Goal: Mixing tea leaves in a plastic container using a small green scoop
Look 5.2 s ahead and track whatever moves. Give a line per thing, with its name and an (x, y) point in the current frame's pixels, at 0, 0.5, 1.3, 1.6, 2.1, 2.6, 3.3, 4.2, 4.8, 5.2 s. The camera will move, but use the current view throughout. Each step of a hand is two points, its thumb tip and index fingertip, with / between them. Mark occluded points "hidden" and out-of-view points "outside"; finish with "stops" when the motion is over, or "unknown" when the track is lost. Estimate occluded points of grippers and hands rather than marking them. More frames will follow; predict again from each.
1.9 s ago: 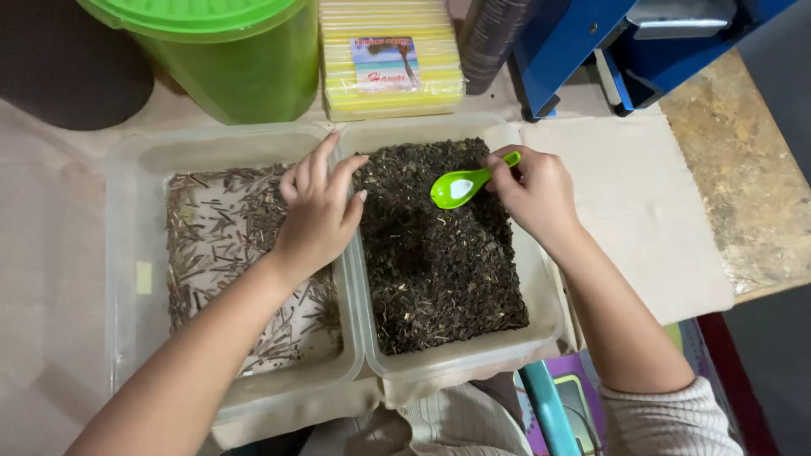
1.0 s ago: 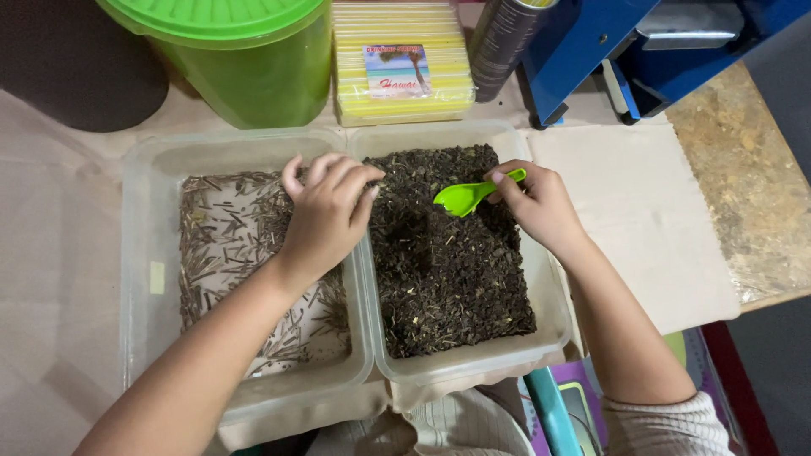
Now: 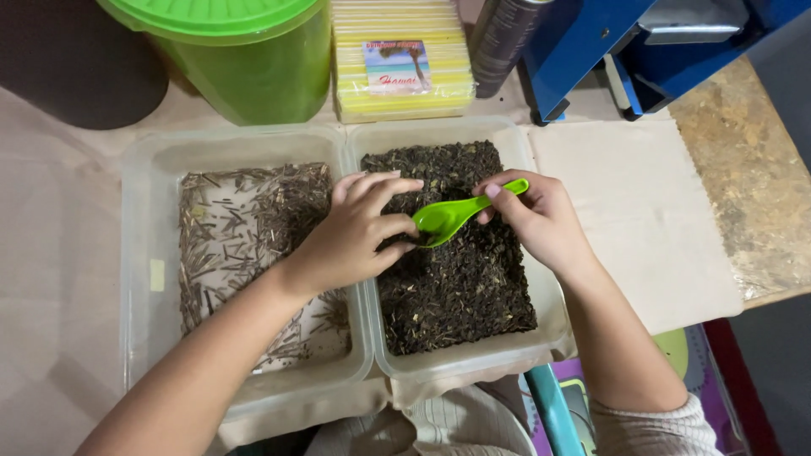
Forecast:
small green plastic scoop: (457, 214) (456, 218) (431, 251) (438, 243) (428, 254) (438, 226) (442, 210) stops
left hand: (409, 245)/(417, 234) (412, 238)/(414, 231) (414, 241)/(422, 235) (410, 239)/(415, 218) (419, 234)/(421, 233) (359, 206)/(354, 215) (415, 252)/(413, 236) (411, 222)/(410, 220) (411, 245)/(410, 226) (408, 237)/(411, 235)
right hand: (487, 187)/(470, 192) (489, 190)/(473, 195) (444, 236)/(436, 229) (455, 222)/(445, 219) (443, 238)/(433, 231) (460, 205)/(448, 203) (476, 194)/(460, 196) stops

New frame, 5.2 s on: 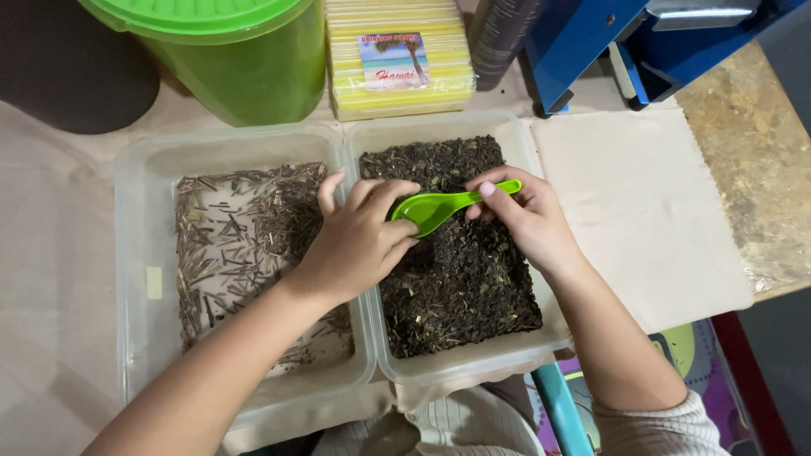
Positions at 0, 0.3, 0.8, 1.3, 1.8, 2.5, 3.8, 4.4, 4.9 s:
small green plastic scoop: (442, 208) (449, 197) (477, 193) (474, 203) (469, 219) (425, 193) (415, 148) (439, 136) (465, 160)
left hand: (408, 238)/(411, 235) (411, 221)/(409, 221) (325, 189)/(335, 172) (346, 196)/(356, 168) (383, 204)/(383, 194) (406, 236)/(408, 216) (349, 205)/(343, 200) (378, 226)/(360, 211) (377, 229)/(357, 213)
right hand: (481, 187)/(467, 191) (484, 189)/(472, 184) (505, 185)/(497, 180) (500, 185)/(494, 182) (490, 174)/(486, 187) (453, 126)/(435, 159) (436, 150)/(432, 145) (440, 148)/(443, 143) (469, 141)/(480, 132)

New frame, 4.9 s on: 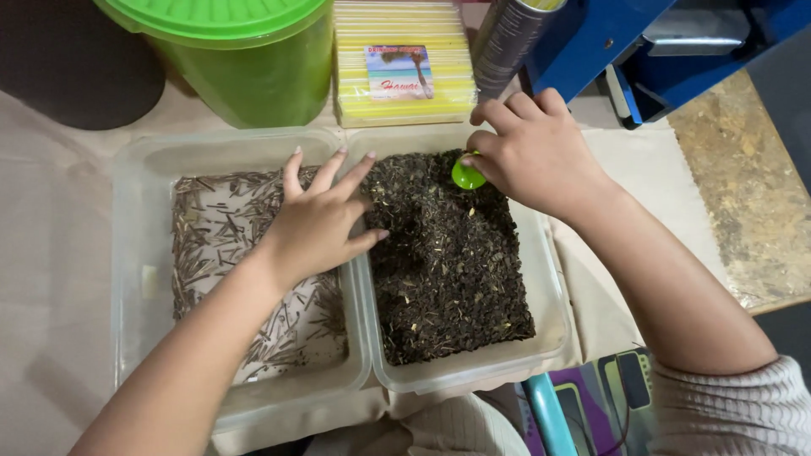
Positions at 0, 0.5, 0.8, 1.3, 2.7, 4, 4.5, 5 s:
small green plastic scoop: (469, 171) (470, 173) (465, 169) (467, 176) (432, 200) (497, 158) (507, 203) (515, 242)
left hand: (380, 235)/(360, 219) (396, 237)/(380, 190) (392, 239)/(387, 173) (396, 245)/(388, 180) (393, 238)/(396, 231) (376, 224)/(367, 202) (372, 226)/(365, 208) (371, 226)/(364, 208)
right hand: (473, 153)/(485, 144) (474, 149)/(490, 142) (470, 158)/(489, 145) (472, 155)/(493, 145) (459, 155)/(463, 166) (495, 173)/(504, 168) (481, 184)/(501, 177) (485, 191)/(498, 183)

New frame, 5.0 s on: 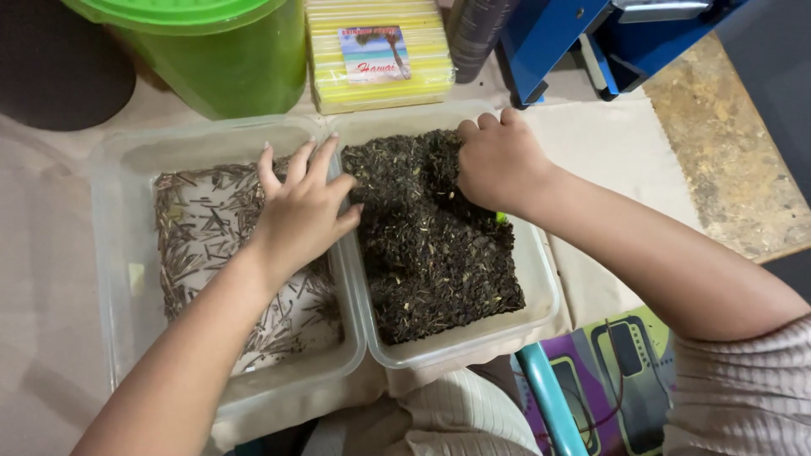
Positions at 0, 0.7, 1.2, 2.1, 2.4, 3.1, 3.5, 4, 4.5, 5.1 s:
small green plastic scoop: (501, 217) (473, 159) (508, 267) (451, 206) (456, 211) (443, 223) (442, 224) (445, 219) (440, 226) (442, 216)
left hand: (357, 209)/(349, 192) (356, 211)/(348, 195) (359, 209)/(354, 195) (356, 206)/(354, 191) (356, 212)/(353, 191) (358, 211)/(356, 193) (359, 210)/(362, 193) (361, 206)/(367, 196) (375, 216)/(380, 205) (400, 251)/(409, 237)
right hand: (467, 169)/(480, 161) (480, 160)/(502, 159) (483, 216)/(501, 216) (474, 201)/(496, 204) (477, 189)/(500, 207) (468, 201)/(484, 217) (460, 201)/(480, 216) (475, 184)/(487, 195) (460, 196)/(478, 203) (471, 172)/(479, 189)

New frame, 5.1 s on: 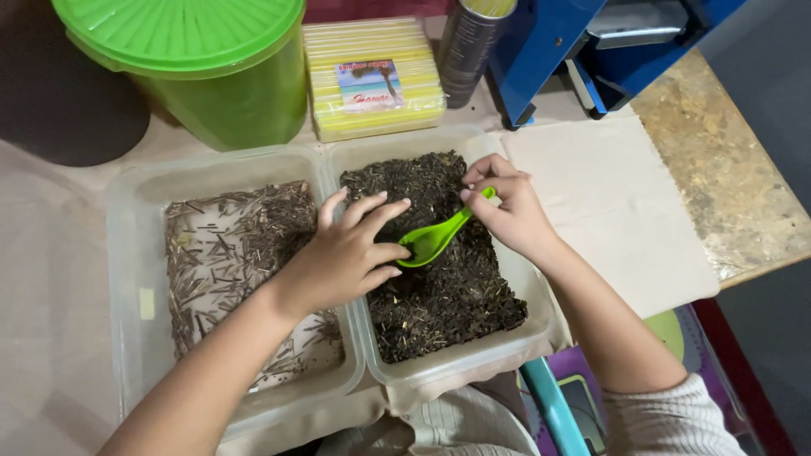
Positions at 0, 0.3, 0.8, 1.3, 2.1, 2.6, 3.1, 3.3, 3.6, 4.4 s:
small green plastic scoop: (436, 237) (411, 215) (413, 210) (414, 215) (414, 212) (412, 172) (445, 213) (418, 184) (368, 185) (379, 172)
left hand: (394, 272)/(403, 257) (390, 258)/(396, 247) (382, 249)/(390, 232) (390, 254)/(391, 245) (390, 245)/(391, 243) (390, 243)/(386, 242) (314, 212)/(311, 196) (333, 213)/(321, 188) (368, 220)/(338, 179) (355, 227)/(340, 194)
right hand: (462, 194)/(470, 210) (435, 165)/(439, 183) (444, 161)/(446, 181) (442, 164)/(443, 185) (445, 159)/(445, 180) (430, 187)/(446, 175) (453, 231)/(472, 212) (429, 206)/(445, 183) (376, 212)/(383, 192) (383, 200)/(394, 175)

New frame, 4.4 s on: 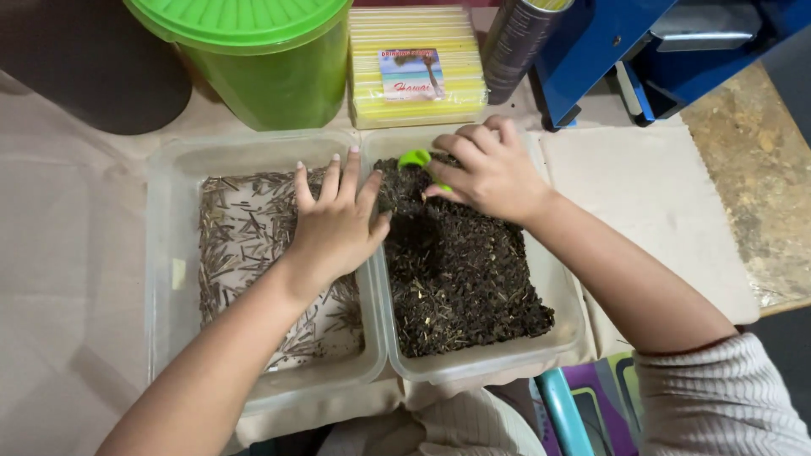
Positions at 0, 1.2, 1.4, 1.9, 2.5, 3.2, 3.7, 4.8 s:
small green plastic scoop: (419, 162) (412, 218) (424, 221) (442, 170) (470, 227) (419, 296) (501, 245) (475, 250)
left hand: (389, 216)/(376, 181) (390, 216)/(379, 182) (389, 203)/(378, 183) (381, 199)/(380, 182) (378, 200)/(376, 182) (379, 200)/(375, 181) (382, 207)/(375, 185) (391, 218)/(380, 179)
right hand: (421, 191)/(434, 166) (406, 199)/(408, 201) (415, 205)/(419, 208) (449, 201)/(447, 179) (479, 197)/(489, 197) (419, 305)/(429, 299) (525, 222)/(545, 230) (508, 268)/(506, 257)

